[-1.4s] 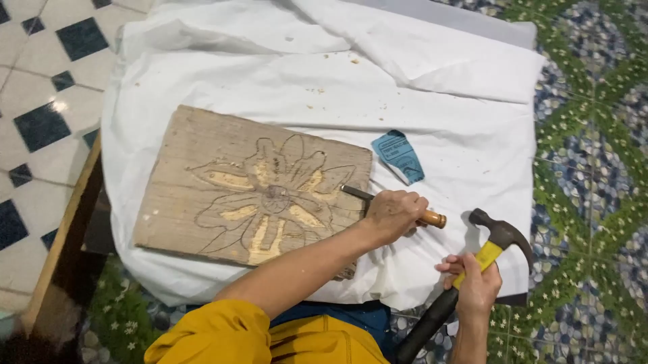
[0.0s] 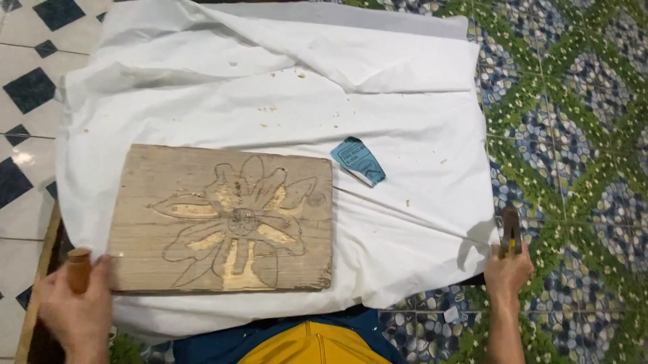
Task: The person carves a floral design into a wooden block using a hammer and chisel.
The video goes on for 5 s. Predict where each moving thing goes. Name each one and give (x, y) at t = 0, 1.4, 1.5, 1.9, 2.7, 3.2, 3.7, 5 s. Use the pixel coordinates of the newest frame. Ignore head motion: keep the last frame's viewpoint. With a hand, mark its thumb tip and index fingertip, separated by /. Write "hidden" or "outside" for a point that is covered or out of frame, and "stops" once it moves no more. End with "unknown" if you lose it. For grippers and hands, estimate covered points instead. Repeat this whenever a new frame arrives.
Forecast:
claw hammer with yellow and black handle: (510, 246) (360, 246) (356, 245) (377, 209) (368, 214) (382, 229) (419, 246) (454, 263)
chisel with wooden handle: (78, 275) (120, 239) (110, 251) (155, 240) (115, 170) (148, 163) (348, 150) (370, 181)
wooden block with flower carving: (223, 219) (233, 219) (225, 226) (256, 206) (245, 203) (218, 208) stops
white cloth: (278, 150) (182, 170) (182, 170) (182, 170) (285, 124) (251, 134) stops
left hand: (105, 264)/(83, 273) (149, 241)/(132, 236) (139, 252)/(121, 248) (178, 238)/(162, 235) (131, 173)/(116, 172) (186, 159)/(168, 144) (379, 156)/(381, 140) (405, 190)/(396, 174)
right hand: (494, 250)/(503, 248) (340, 229)/(351, 223) (333, 230)/(343, 221) (353, 194)/(358, 180) (352, 190)/(354, 183) (371, 201)/(380, 198) (415, 223)/(410, 215) (448, 245)/(446, 237)

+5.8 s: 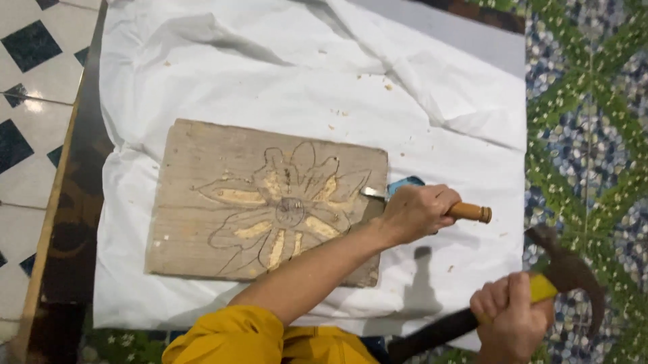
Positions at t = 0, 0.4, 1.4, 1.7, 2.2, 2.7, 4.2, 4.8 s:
claw hammer with yellow and black handle: (511, 301) (486, 296) (459, 293) (480, 302) (476, 292) (477, 299) (502, 294) (489, 290)
chisel with wooden handle: (425, 203) (423, 200) (417, 199) (422, 200) (412, 198) (421, 204) (429, 196) (419, 195)
left hand: (450, 213)/(450, 205) (443, 212)/(444, 204) (438, 211)/(440, 203) (442, 201)/(444, 202) (433, 208)/(435, 204) (457, 215)/(445, 209) (462, 203)/(450, 205) (439, 202)/(438, 201)
right hand: (509, 274)/(509, 281) (485, 274)/(482, 274) (452, 272)/(450, 272) (482, 276)/(482, 276) (476, 266)/(476, 263) (479, 273)/(480, 271) (510, 263)/(507, 271) (498, 260)/(502, 267)

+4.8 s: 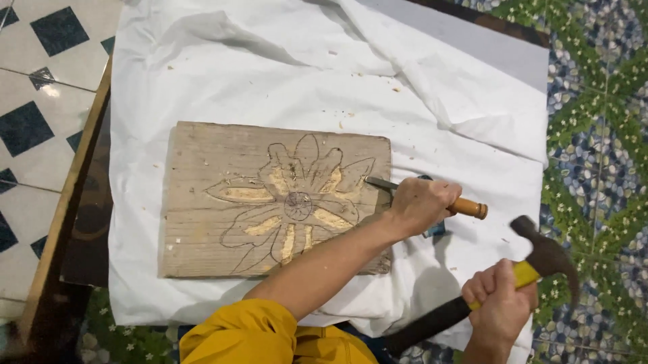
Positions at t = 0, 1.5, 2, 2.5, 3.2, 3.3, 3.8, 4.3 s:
claw hammer with yellow and black handle: (494, 290) (490, 295) (501, 291) (491, 282) (488, 290) (485, 287) (486, 287) (473, 283)
left hand: (446, 202)/(444, 201) (454, 193)/(447, 200) (473, 198)/(456, 200) (450, 192)/(444, 199) (452, 196)/(446, 201) (455, 195)/(446, 199) (445, 194)/(443, 202) (439, 192)/(436, 198)
right hand: (504, 261)/(507, 267) (493, 267)/(493, 268) (508, 252)/(505, 263) (493, 250)/(495, 264) (493, 262)/(492, 264) (487, 259)/(486, 261) (491, 259)/(489, 260) (470, 257)/(469, 260)

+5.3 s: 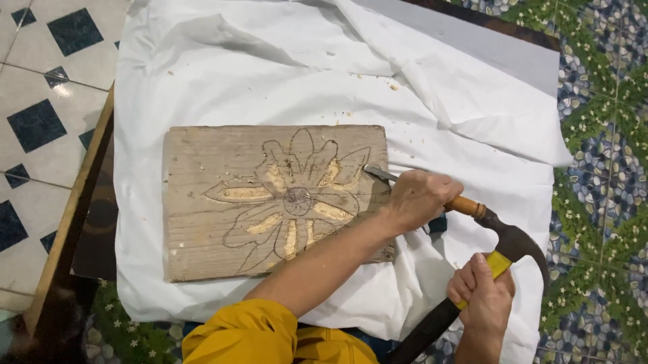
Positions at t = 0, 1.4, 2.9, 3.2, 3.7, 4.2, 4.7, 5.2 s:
claw hammer with yellow and black handle: (478, 283) (483, 277) (461, 279) (459, 279) (470, 296) (424, 252) (470, 266) (496, 285)
chisel with wooden handle: (424, 190) (418, 184) (331, 154) (342, 158) (312, 122) (326, 145) (417, 214) (426, 214)
wooden block with flower carving: (279, 199) (279, 199) (279, 199) (279, 199) (279, 199) (271, 202) (264, 197) (264, 197)
left hand: (446, 189)/(442, 198) (444, 182)/(441, 189) (352, 148)/(350, 146) (362, 163)/(364, 158) (356, 117)/(352, 104) (357, 152)/(361, 141) (467, 226)/(456, 214) (469, 237)/(468, 215)
right hand: (480, 255)/(479, 257) (488, 247)/(487, 252) (461, 251)/(461, 256) (458, 254)/(457, 258) (470, 266)/(469, 260) (423, 221)/(418, 210) (479, 235)/(471, 226) (503, 257)/(491, 259)

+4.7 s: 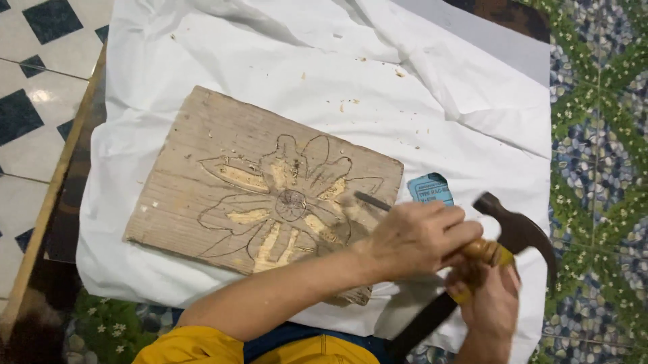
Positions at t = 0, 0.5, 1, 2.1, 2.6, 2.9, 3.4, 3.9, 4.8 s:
claw hammer with yellow and black handle: (474, 283) (497, 304) (506, 305) (522, 313) (564, 352) (575, 339) (532, 355) (567, 351) (523, 347)
chisel with wooden handle: (427, 226) (436, 227) (435, 223) (433, 222) (441, 220) (443, 231) (437, 224) stops
left hand: (480, 241)/(467, 228) (482, 253)/(481, 230) (477, 250)/(480, 224) (474, 246)/(476, 222) (483, 240)/(473, 226) (486, 240)/(475, 236) (481, 240)/(471, 236) (482, 244)/(467, 242) (472, 239)/(461, 234)
right hand: (484, 251)/(477, 242) (505, 275)/(493, 276) (511, 279)/(498, 281) (520, 283)/(511, 289) (646, 338)/(620, 343) (559, 324)/(560, 326) (617, 352)/outside (559, 336)/(548, 350) (518, 316)/(512, 337)

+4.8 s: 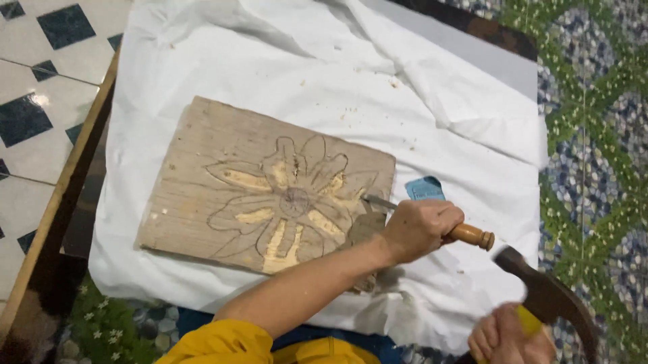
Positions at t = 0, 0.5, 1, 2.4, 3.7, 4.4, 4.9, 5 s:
claw hammer with yellow and black handle: (514, 332) (497, 328) (499, 323) (484, 313) (494, 301) (499, 312) (497, 305) (500, 303)
chisel with wooden handle: (427, 219) (421, 217) (417, 216) (417, 208) (418, 201) (421, 209) (423, 198) (425, 196)
left hand: (460, 228)/(450, 224) (447, 220)/(441, 223) (442, 218)/(438, 221) (454, 216)/(442, 220) (442, 204)/(440, 210) (461, 214)/(448, 219) (466, 210)/(455, 206) (471, 206)/(454, 204)
right hand: (508, 303)/(504, 323) (493, 298)/(491, 311) (493, 293)/(490, 310) (488, 283)/(483, 297) (499, 271)/(496, 294) (506, 280)/(499, 296) (497, 273)/(493, 282) (500, 271)/(495, 281)

